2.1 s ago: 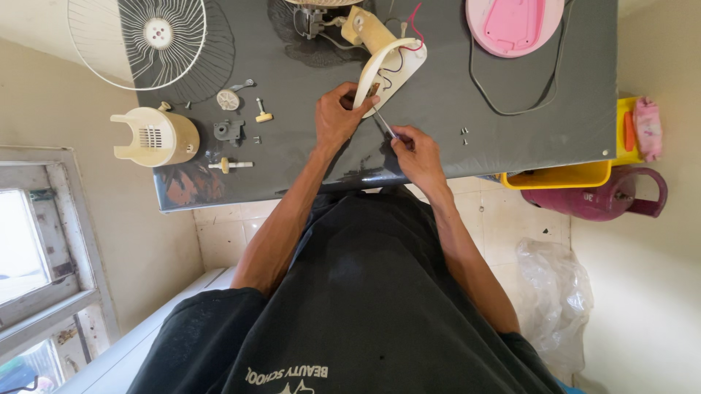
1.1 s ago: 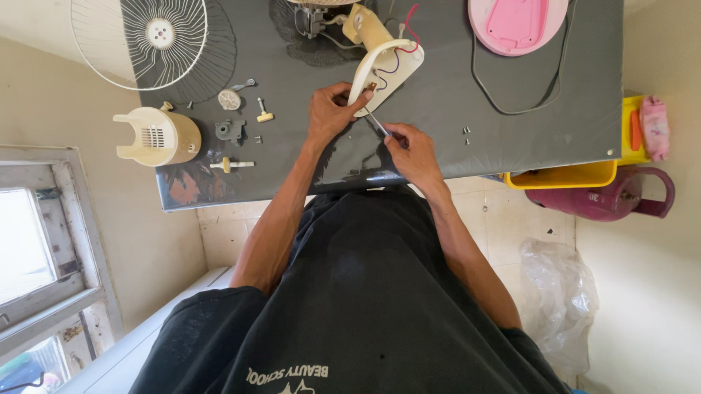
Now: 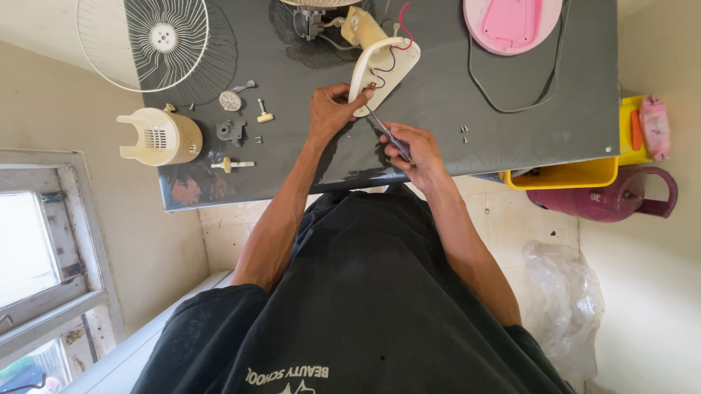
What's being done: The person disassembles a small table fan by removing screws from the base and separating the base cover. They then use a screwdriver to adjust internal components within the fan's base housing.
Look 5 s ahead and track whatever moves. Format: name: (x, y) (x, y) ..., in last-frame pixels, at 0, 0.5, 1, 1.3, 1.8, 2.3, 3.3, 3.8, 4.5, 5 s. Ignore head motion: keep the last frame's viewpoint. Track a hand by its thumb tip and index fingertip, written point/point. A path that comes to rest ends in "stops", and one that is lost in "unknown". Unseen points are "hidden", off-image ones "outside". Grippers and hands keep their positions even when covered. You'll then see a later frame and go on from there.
screwdriver with purple handle: (389, 135) (391, 135) (391, 134) (389, 135) (388, 133) (389, 131) (392, 129) (383, 130) (391, 128) (407, 128)
right hand: (395, 130)/(384, 126) (392, 130)/(383, 132) (394, 133)/(386, 133) (392, 133)/(385, 133) (393, 134)/(384, 132) (394, 134)/(385, 132) (396, 126)/(387, 130) (385, 131)/(382, 135) (388, 136)/(391, 130) (405, 131)/(410, 124)

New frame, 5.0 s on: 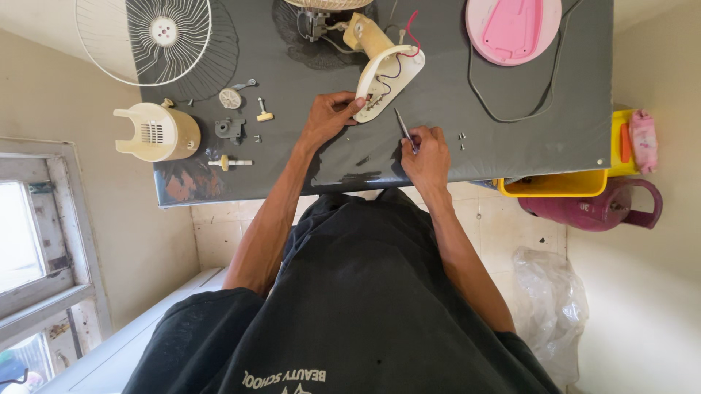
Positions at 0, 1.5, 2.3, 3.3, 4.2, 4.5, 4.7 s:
screwdriver with purple handle: (407, 136) (390, 137) (388, 133) (388, 132) stops
right hand: (406, 139)/(411, 132) (382, 142)/(385, 134) (391, 137)/(390, 132) (391, 137)/(391, 130) (392, 132)/(393, 129) (389, 126)/(392, 128) (391, 129)/(391, 123)

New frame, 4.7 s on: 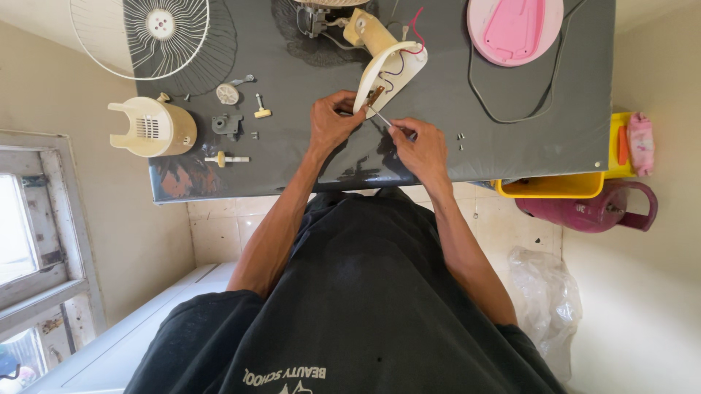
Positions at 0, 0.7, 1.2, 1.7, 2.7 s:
screwdriver with purple handle: (393, 128) (408, 132) hidden hidden hidden
right hand: (392, 130)/(393, 123) (404, 138)/(411, 131) (376, 111)/(379, 107) stops

